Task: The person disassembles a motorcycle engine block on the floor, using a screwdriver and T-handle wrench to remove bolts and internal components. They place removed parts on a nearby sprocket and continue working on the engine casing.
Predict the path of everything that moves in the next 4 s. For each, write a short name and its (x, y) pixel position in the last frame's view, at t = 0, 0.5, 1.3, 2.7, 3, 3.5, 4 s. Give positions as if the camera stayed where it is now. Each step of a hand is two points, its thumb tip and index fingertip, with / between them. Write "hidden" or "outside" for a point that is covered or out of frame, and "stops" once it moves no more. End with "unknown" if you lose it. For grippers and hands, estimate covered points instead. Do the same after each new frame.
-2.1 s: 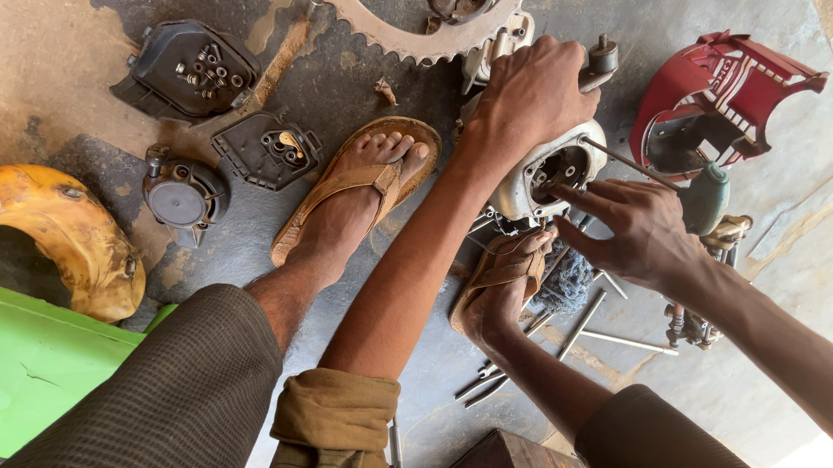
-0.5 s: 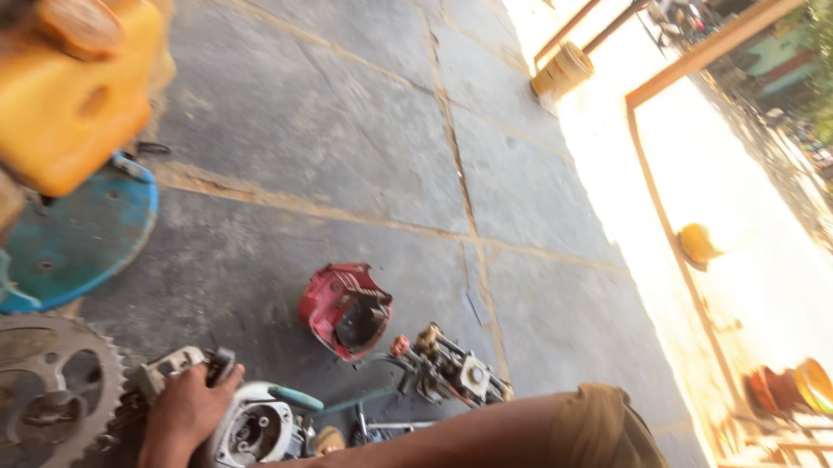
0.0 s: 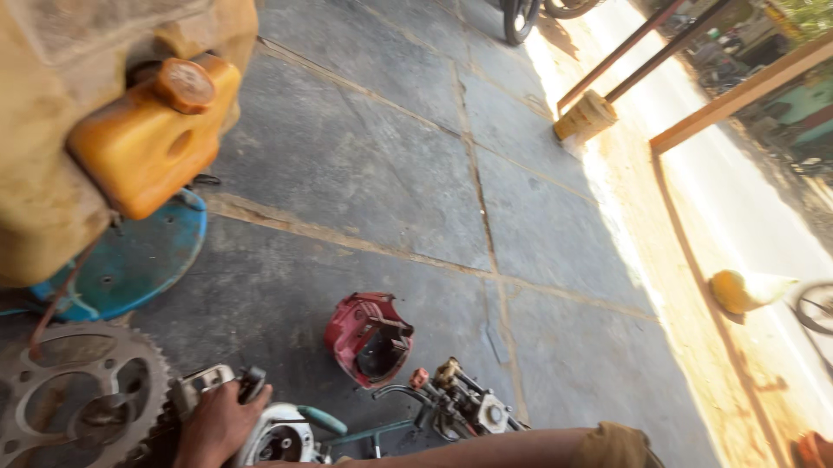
silver engine block: (277, 438) (282, 437) (299, 455) (302, 455) (300, 454) (292, 455) (294, 447)
left hand: (261, 389)/(245, 416) (267, 389)/(249, 410) (283, 387)/(258, 357) (278, 384)/(266, 370) (279, 383)/(269, 371) (279, 386)/(275, 401) (281, 379)/(275, 393)

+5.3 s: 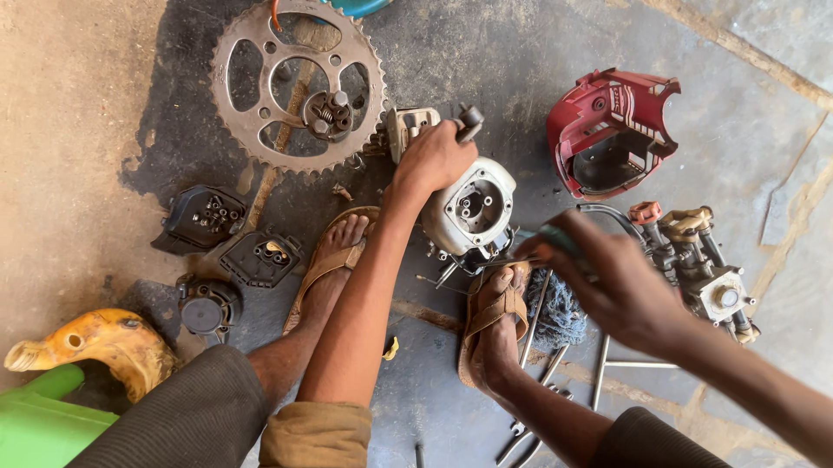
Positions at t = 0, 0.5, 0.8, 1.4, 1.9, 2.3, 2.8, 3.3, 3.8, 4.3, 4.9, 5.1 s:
silver engine block: (469, 208) (468, 204) (471, 204) (473, 198) (472, 198) (477, 200) (486, 198) (488, 198) (485, 195) (484, 192) (470, 190) (465, 192)
green-handled T-wrench: (553, 241) (512, 241) (511, 240) (493, 258) (473, 263) (481, 275) (491, 290) (511, 273) (487, 264) (497, 263) (550, 241) (558, 239)
left hand: (465, 147)/(458, 150) (459, 146)/(448, 146) (461, 145)/(448, 147) (463, 125)/(452, 130) (469, 125)/(452, 121) (472, 130)/(466, 132) (492, 118)/(479, 107) (491, 120)/(478, 110) (488, 120)/(476, 116) (480, 124)/(471, 128) (438, 139)/(427, 140) (421, 148)/(417, 150)
right hand: (546, 253)/(537, 249) (501, 251)/(508, 244) (502, 250)/(511, 243) (485, 275)/(485, 262) (487, 293)/(483, 285) (452, 348)/(439, 348) (490, 292)/(477, 265) (501, 271)/(491, 274) (513, 290)/(511, 292) (518, 280)/(512, 281) (530, 237)/(571, 202) (537, 225)/(560, 211)

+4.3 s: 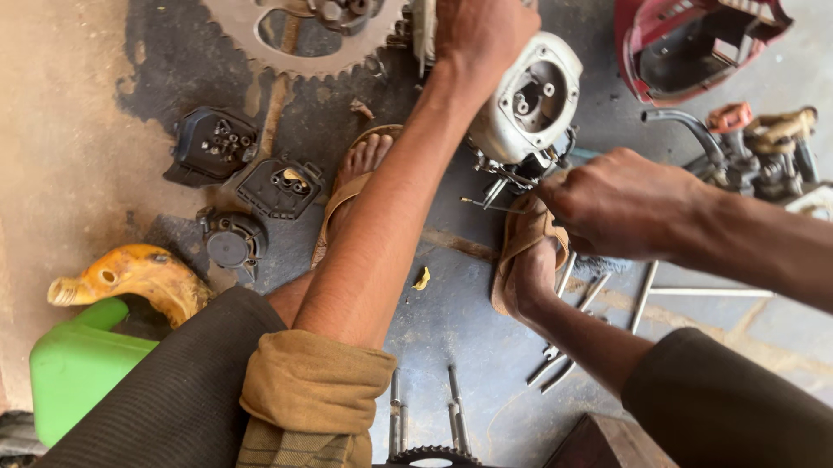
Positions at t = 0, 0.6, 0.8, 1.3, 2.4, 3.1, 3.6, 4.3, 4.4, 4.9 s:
silver engine block: (527, 101) (511, 97) (504, 97) (508, 92) (509, 108) (522, 104) (519, 108) (517, 113) (516, 117) (504, 120)
green-handled T-wrench: (544, 185) (618, 153) (621, 152) (627, 122) hidden (573, 189) (589, 202) (616, 203) (604, 212) (599, 217)
left hand: (525, 11)/(514, 17) (474, 32)/(460, 36) (453, 46)/(447, 50) (453, 38)/(454, 39) (448, 66)/(447, 83) (467, 44)/(463, 49) (463, 46)/(453, 58) (474, 34)/(459, 55) (477, 41)/(458, 56) (468, 48)/(435, 29)
right hand: (568, 202)/(561, 205) (592, 149)/(652, 101) (596, 136)/(625, 118) (619, 108)/(609, 98) (634, 152)/(637, 148) (568, 190)/(587, 186) (593, 242)/(571, 182) (620, 232)/(586, 192) (633, 249)/(580, 215) (624, 253)/(584, 215)

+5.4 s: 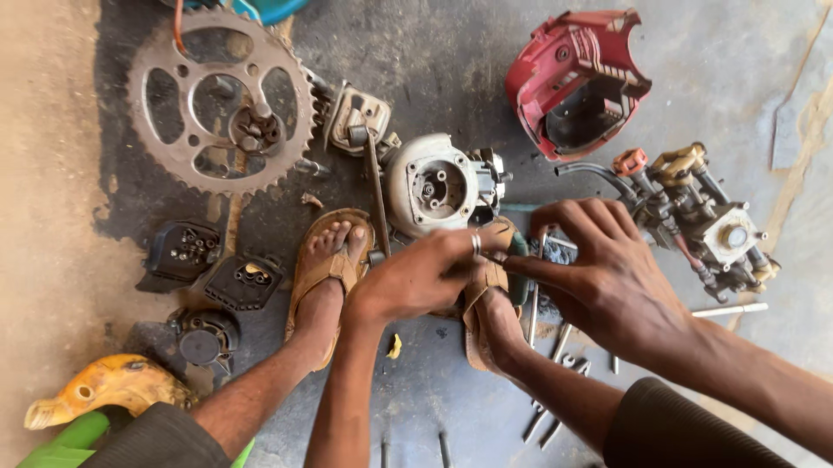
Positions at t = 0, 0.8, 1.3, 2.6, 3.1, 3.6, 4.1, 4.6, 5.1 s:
green-handled T-wrench: (515, 264) (511, 264) (514, 268) (502, 249) (512, 249) (470, 264) (507, 259) (494, 256) (506, 245)
left hand: (480, 278)/(504, 252) (475, 255)/(495, 250) (488, 258)/(510, 251) (478, 250)/(493, 240) (495, 252)/(512, 237) (485, 260)/(474, 250) (479, 252)/(494, 244) (460, 256)/(484, 245) (455, 245)/(476, 215)
right hand: (540, 285)/(502, 257) (567, 241)/(560, 193) (567, 240)/(557, 197) (535, 284)/(524, 254) (546, 268)/(542, 225) (575, 263)/(569, 216) (580, 258)/(572, 214) (545, 295)/(534, 221) (524, 273)/(521, 241)

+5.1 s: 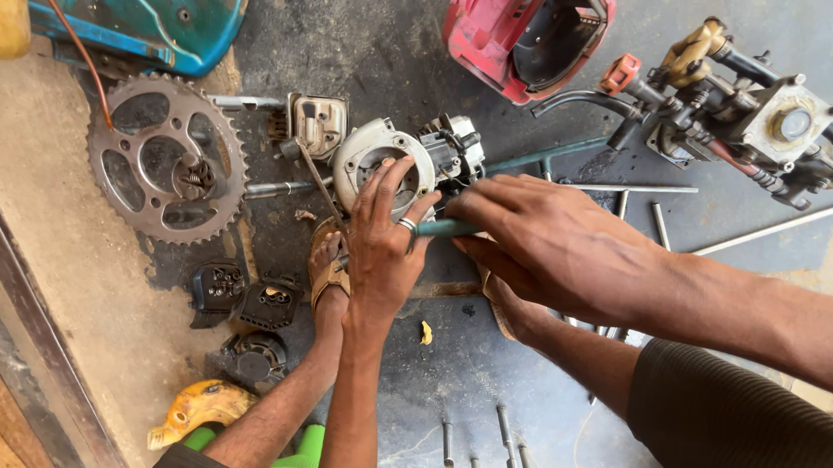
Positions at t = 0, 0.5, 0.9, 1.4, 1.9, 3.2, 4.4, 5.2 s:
silver engine block: (393, 166) (381, 180) (393, 159) (385, 173) (392, 168) (404, 147) hidden (407, 170)
green-handled T-wrench: (442, 227) (355, 166) (320, 179) (348, 176) (336, 211) (328, 256) hidden (458, 144)
left hand: (433, 227)/(440, 193) (398, 229)/(290, 156) (393, 229)/(294, 157) (393, 238)/(301, 157) (388, 217)/(289, 153) (363, 238)/(357, 230) (366, 245)/(339, 222) (339, 193)/(352, 184)
right hand: (468, 253)/(460, 218) (370, 197)/(372, 163) (344, 208)/(324, 166) (368, 204)/(348, 167) (391, 227)/(375, 216) (352, 221)/(360, 204) (363, 205)/(363, 194) (515, 175)/(440, 131)

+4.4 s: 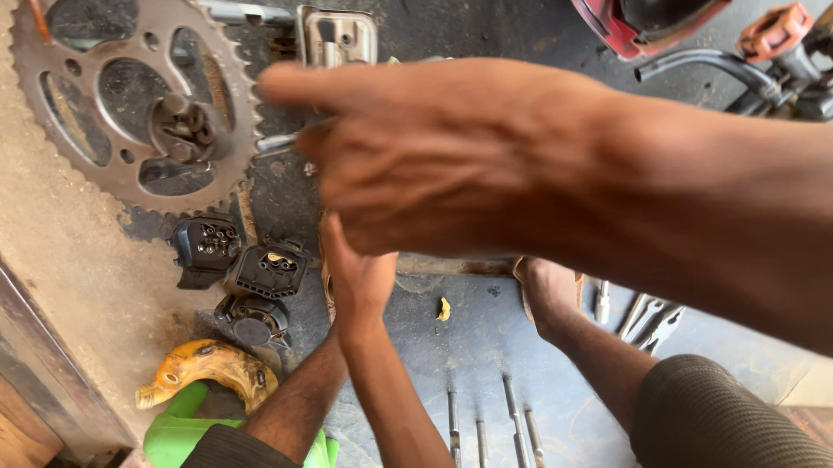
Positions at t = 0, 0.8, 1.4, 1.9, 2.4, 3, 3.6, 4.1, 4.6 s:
silver engine block: hidden (447, 139) (443, 131) (464, 131) (485, 137) (500, 130) stops
green-handled T-wrench: hidden (549, 112) (596, 99) (796, 109) (804, 100) (740, 154) (770, 169) (744, 180) (738, 183)
left hand: (395, 218)/(362, 186) (384, 165)/(390, 146) (431, 160)/(439, 144) (562, 217)/(511, 144) (587, 229)/(538, 159) (612, 230)/(567, 155) (603, 229)/(572, 156) (596, 238)/(568, 153) (596, 239)/(571, 151)
right hand: (427, 195)/(436, 185) (621, 165)/(532, 93) (574, 113)/(539, 62) (763, 139)/(723, 123) (764, 82)/(726, 113) (764, 122)/(770, 21) (764, 94)/(782, 36) (761, 112)/(790, 85) (770, 119)/(805, 118)

